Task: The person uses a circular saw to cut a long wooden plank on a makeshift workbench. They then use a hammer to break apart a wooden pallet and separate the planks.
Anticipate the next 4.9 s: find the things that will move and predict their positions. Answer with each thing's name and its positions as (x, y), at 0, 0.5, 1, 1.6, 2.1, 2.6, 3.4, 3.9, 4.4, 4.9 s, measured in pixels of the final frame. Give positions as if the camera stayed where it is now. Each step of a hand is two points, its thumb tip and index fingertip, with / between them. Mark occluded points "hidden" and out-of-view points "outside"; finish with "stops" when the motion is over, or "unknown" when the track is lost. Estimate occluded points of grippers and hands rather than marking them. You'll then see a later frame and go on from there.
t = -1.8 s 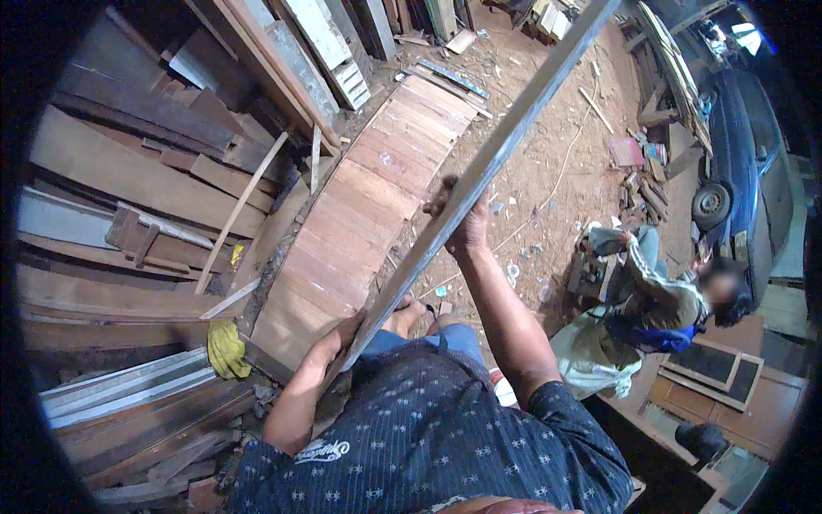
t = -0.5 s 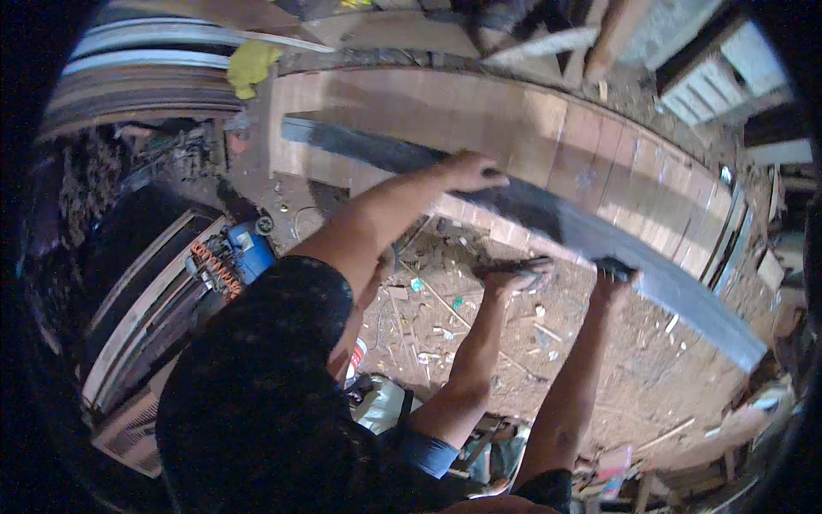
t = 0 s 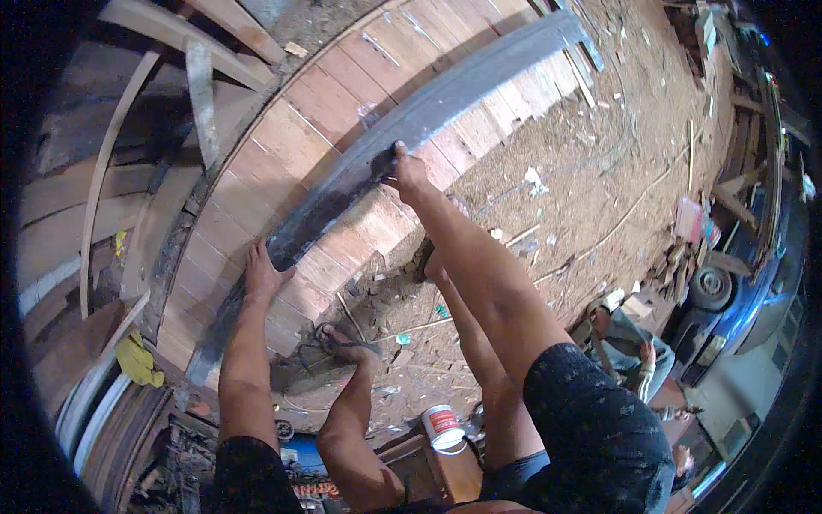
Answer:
long dark gray wooden plank: (357, 170) (355, 151) (408, 105) stops
hatchet with pale wooden handle: hidden hidden hidden (701, 2) (701, 2) (701, 2) (701, 2) outside (740, 80) (675, 152)
left hand: (293, 271)/(260, 238) (298, 288)/(265, 250) (278, 401)/(205, 345) (669, 71)/outside outside (736, 49)/(718, 26) unknown
right hand: (395, 141)/(386, 154) (433, 223)/(429, 227) (541, 341)/(541, 344) (693, 280)/(686, 281) (728, 194)/(720, 195) (719, 21)/(712, 25) unknown

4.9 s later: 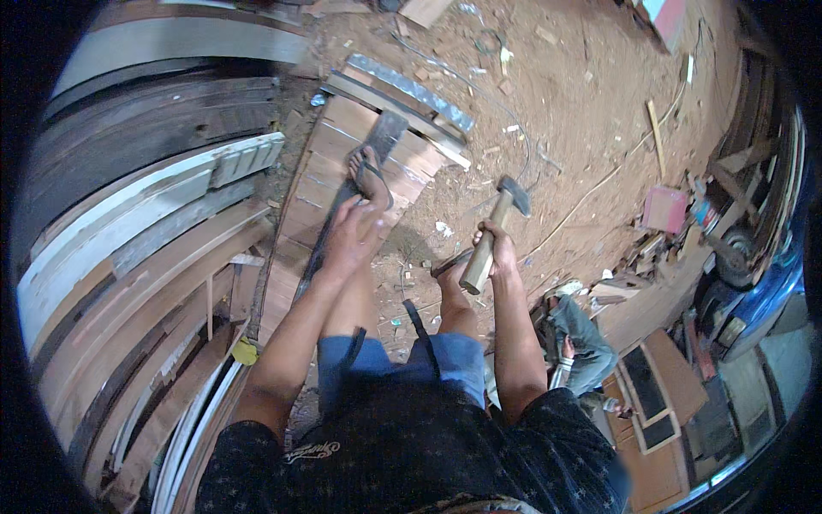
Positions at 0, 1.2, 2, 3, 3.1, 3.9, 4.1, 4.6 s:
hatchet with pale wooden handle: (492, 233) (472, 207) (477, 206) (431, 146) (433, 135) (319, 60) (350, 64) (356, 59)
left hand: (379, 223)/(369, 207) (452, 211)/(446, 197) (456, 210)/(452, 201) (435, 175)/(431, 169) (433, 172)/(428, 166) (393, 112)/(380, 111) (393, 108)/(382, 108) (402, 107)/(392, 108)
right hand: (485, 221)/(481, 224) (465, 197)/(462, 199) (456, 214)/(462, 214) (421, 150)/(435, 148) (416, 139)/(432, 136) (309, 69)/(286, 69) (318, 68)/(304, 64) (326, 72)/(319, 68)

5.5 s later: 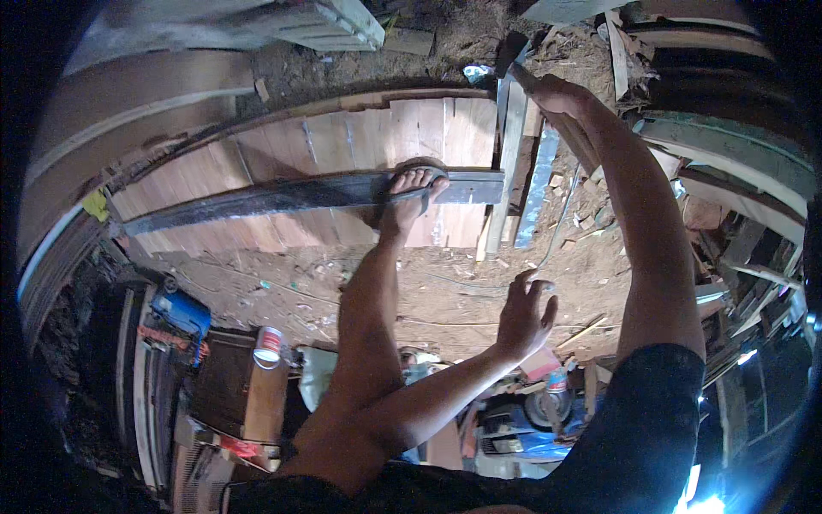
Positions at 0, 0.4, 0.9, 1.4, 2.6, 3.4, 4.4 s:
hatchet with pale wooden handle: (542, 96) (553, 201) (470, 265) (461, 231) (493, 312) (439, 393) (294, 351)
left hand: (555, 301)/(548, 286) (533, 317)/(530, 305) (486, 340)/(486, 331) (500, 338)/(502, 329) (426, 308)/(423, 302) (243, 386)/(243, 379) (183, 353)/(183, 350)
right hand: (533, 71)/(542, 78) (541, 205)/(551, 203) (460, 264)/(466, 268) (456, 235)/(461, 236) (484, 311)/(491, 313) (429, 387)/(434, 393) (285, 350)/(295, 351)

